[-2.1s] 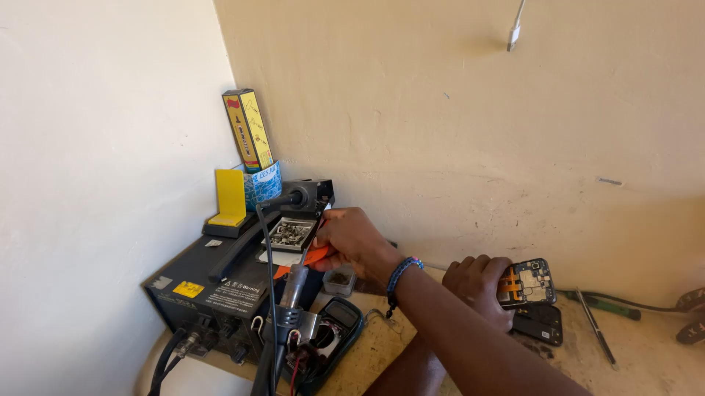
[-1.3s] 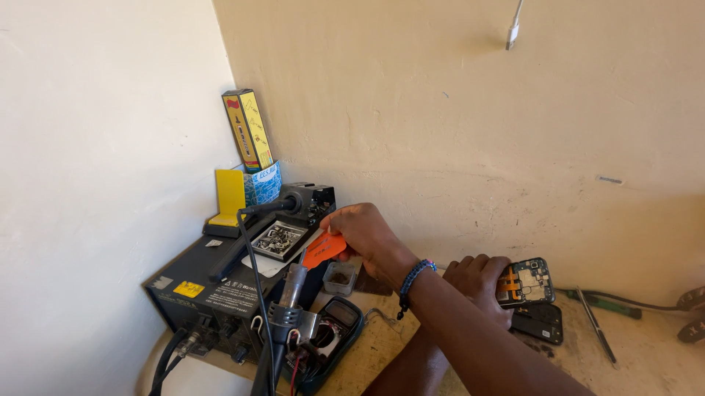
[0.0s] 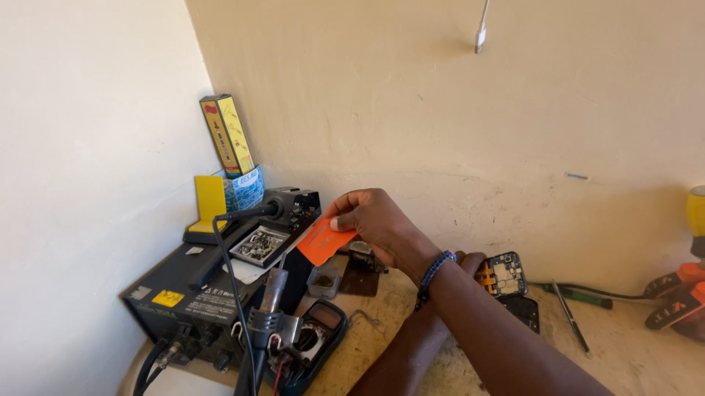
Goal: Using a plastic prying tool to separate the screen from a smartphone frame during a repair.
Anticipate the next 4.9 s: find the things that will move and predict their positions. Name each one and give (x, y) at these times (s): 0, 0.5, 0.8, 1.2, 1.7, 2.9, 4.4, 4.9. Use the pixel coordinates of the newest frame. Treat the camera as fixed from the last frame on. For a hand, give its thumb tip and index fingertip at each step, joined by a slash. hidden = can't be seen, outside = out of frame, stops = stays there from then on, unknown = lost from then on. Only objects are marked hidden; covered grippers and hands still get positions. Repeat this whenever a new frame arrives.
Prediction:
orange plastic prying card: (326, 240) (328, 262) (326, 261) (353, 245) (518, 206) (511, 250) (510, 240) (508, 239)
black smartphone with exposed back: (496, 275) (496, 277) (495, 276) (500, 270) (490, 271) (459, 266) (451, 261) (444, 258)
left hand: (493, 297)/(490, 259) (493, 302)/(487, 257) (491, 301)/(486, 257) (488, 288)/(485, 253) (482, 298)/(478, 250) (474, 249)/(485, 243) (452, 235)/(471, 243) (441, 232)/(462, 237)
right hand: (331, 222)/(325, 215) (318, 248)/(302, 234) (321, 246)/(298, 225) (351, 241)/(337, 167) (502, 209)/(516, 200) (500, 262)/(489, 250) (483, 281)/(474, 263) (484, 274)/(495, 284)

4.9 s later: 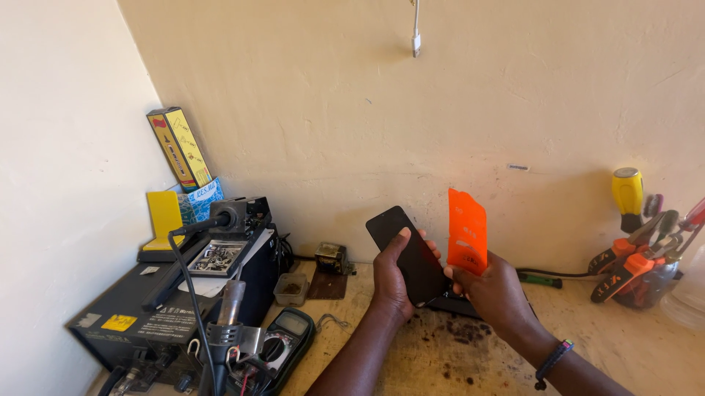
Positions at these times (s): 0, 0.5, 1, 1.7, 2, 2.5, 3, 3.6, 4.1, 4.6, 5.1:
orange plastic prying card: (467, 232) (466, 234) (469, 233) (473, 230) (476, 224) (463, 234) (452, 248) (469, 230) (485, 217) (490, 212) (498, 198)
black smartphone with exposed back: (409, 256) (409, 257) (414, 258) (419, 262) (416, 256) (415, 259) (420, 266) (432, 276) (442, 274) (445, 274) (453, 276)
left hand: (404, 231)/(425, 234) (406, 232)/(426, 236) (412, 235)/(433, 239) (421, 238)/(440, 242) (419, 232)/(434, 233) (379, 220)/(434, 229) (377, 235)/(396, 235) (393, 238)/(399, 235) (407, 229)/(412, 233) (405, 229)/(421, 234) (423, 226)/(486, 251)
right hand: (448, 268)/(458, 277) (448, 269)/(457, 278) (447, 268)/(437, 254) (448, 265)/(444, 259) (451, 263)/(446, 254) (448, 267)/(446, 271) (453, 276)/(457, 282) (458, 263)/(458, 266) (464, 252)/(465, 261) (466, 248)/(467, 262) (464, 235)/(472, 253)

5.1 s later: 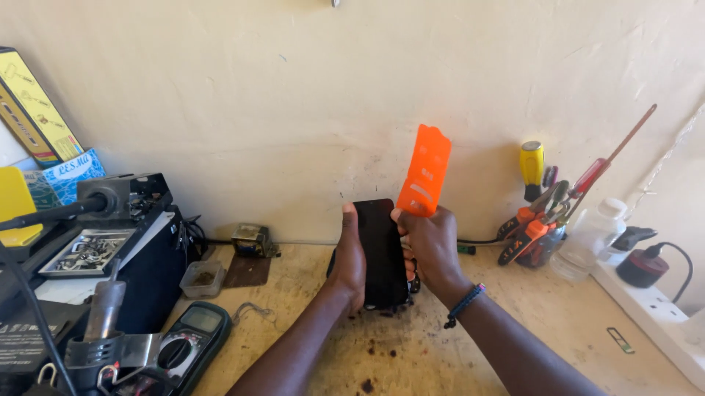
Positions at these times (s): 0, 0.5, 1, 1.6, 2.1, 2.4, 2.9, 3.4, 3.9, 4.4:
orange plastic prying card: (425, 173) (427, 174) (431, 168) (442, 172) (447, 174) (448, 175) (434, 162) (436, 166) (426, 168) (426, 168)
left hand: (350, 204)/(413, 227) (338, 203)/(405, 219) (342, 207)/(410, 223) (342, 207)/(404, 220) (343, 209)/(411, 228) (344, 210)/(410, 228) (340, 209)/(408, 229) (347, 211)/(415, 234) (350, 207)/(414, 252) (351, 206)/(413, 255)
right hand: (393, 212)/(400, 229) (397, 210)/(398, 229) (402, 204)/(404, 220) (404, 205)/(403, 222) (400, 206)/(401, 223) (402, 204)/(401, 219) (399, 202)/(401, 205) (402, 210)/(404, 206) stops

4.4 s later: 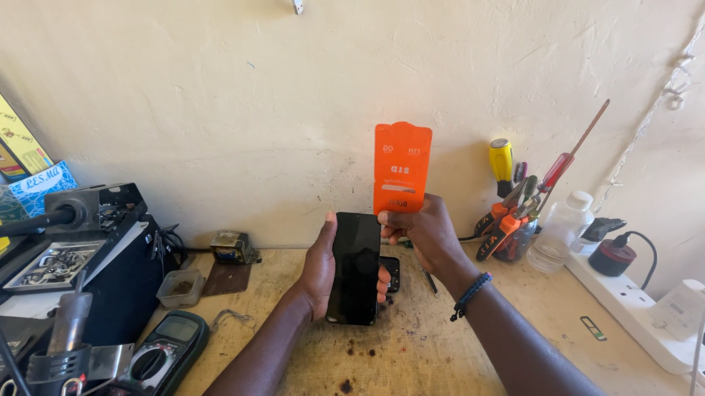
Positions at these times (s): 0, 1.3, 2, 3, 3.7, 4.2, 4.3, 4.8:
orange plastic prying card: (401, 169) (400, 175) (401, 178) (375, 192) (343, 200) (387, 192) (398, 189) (414, 198)
left hand: (325, 210)/(389, 256) (328, 210)/(387, 251) (326, 210)/(386, 245) (338, 213)/(393, 253) (337, 210)/(391, 256) (357, 220)/(393, 250) (362, 222)/(390, 258) (366, 221)/(385, 265)
right hand: (382, 213)/(380, 204) (385, 211)/(380, 205) (377, 206)/(377, 202) (363, 212)/(366, 208) (357, 217)/(359, 214) (373, 216)/(374, 203) (379, 215)/(379, 201) (386, 216)/(386, 199)

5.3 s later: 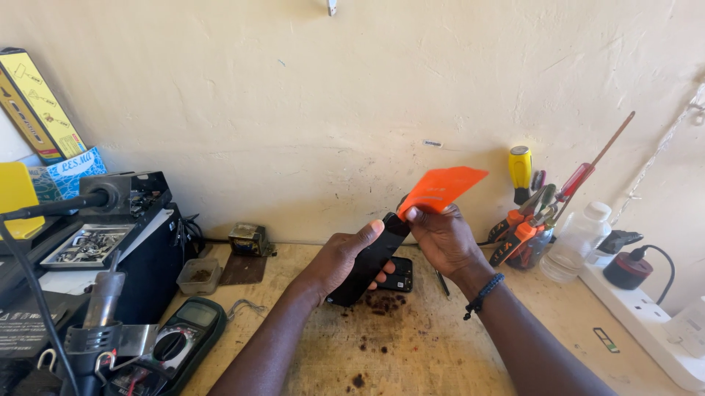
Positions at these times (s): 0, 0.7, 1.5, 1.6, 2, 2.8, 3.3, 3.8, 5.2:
orange plastic prying card: (441, 188) (454, 184) (398, 219) (402, 214) (402, 205) (418, 193) (426, 206) (430, 204) (417, 227)
black smartphone with exposed back: (368, 261) (362, 255) (334, 228) (334, 227) (334, 231) (363, 256) (360, 265) stops
left hand: (385, 222)/(394, 259) (379, 221)/(385, 250) (312, 187)/(356, 201) (309, 186)/(357, 198) (312, 192)/(349, 206) (367, 211)/(393, 241) (384, 224)/(390, 264) stops
right hand: (410, 212)/(410, 197) (411, 210)/(411, 203) (426, 223)/(423, 219) (423, 220)/(426, 219) (438, 210)/(433, 208) (404, 203)/(400, 193) (397, 220)/(403, 211) (393, 219)/(399, 211) (388, 222)/(390, 216)

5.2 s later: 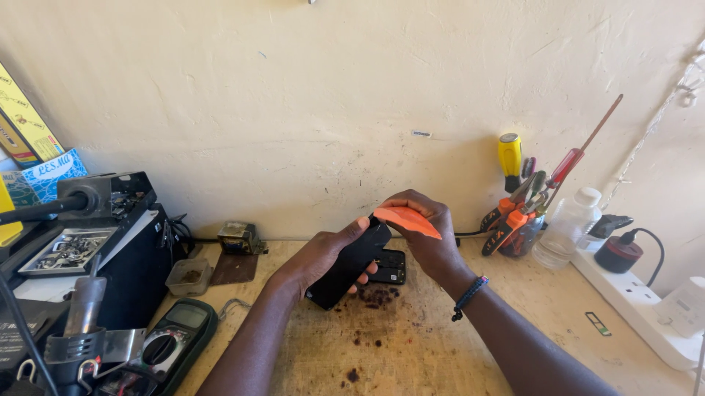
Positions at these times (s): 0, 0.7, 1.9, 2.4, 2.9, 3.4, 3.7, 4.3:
orange plastic prying card: (408, 220) (414, 213) (361, 236) (335, 258) (330, 259) (339, 270) (354, 263) (350, 230)
black smartphone with exposed back: (350, 263) (347, 262) (312, 222) (314, 219) (320, 220) (321, 228) (317, 228) (324, 234)
left hand: (373, 218)/(379, 261) (369, 222)/(373, 258) (342, 208)/(303, 215) (345, 226)/(290, 226) (309, 216)/(322, 214) (323, 202)/(308, 214) (325, 198)/(311, 209) (338, 199)/(318, 211)
right hand: (378, 216)/(380, 210) (379, 220)/(379, 216) (366, 230)/(366, 222) (362, 236)/(360, 231) (368, 236)/(361, 228) (360, 244)/(362, 243) (360, 242)/(358, 238) (355, 246)/(361, 251)

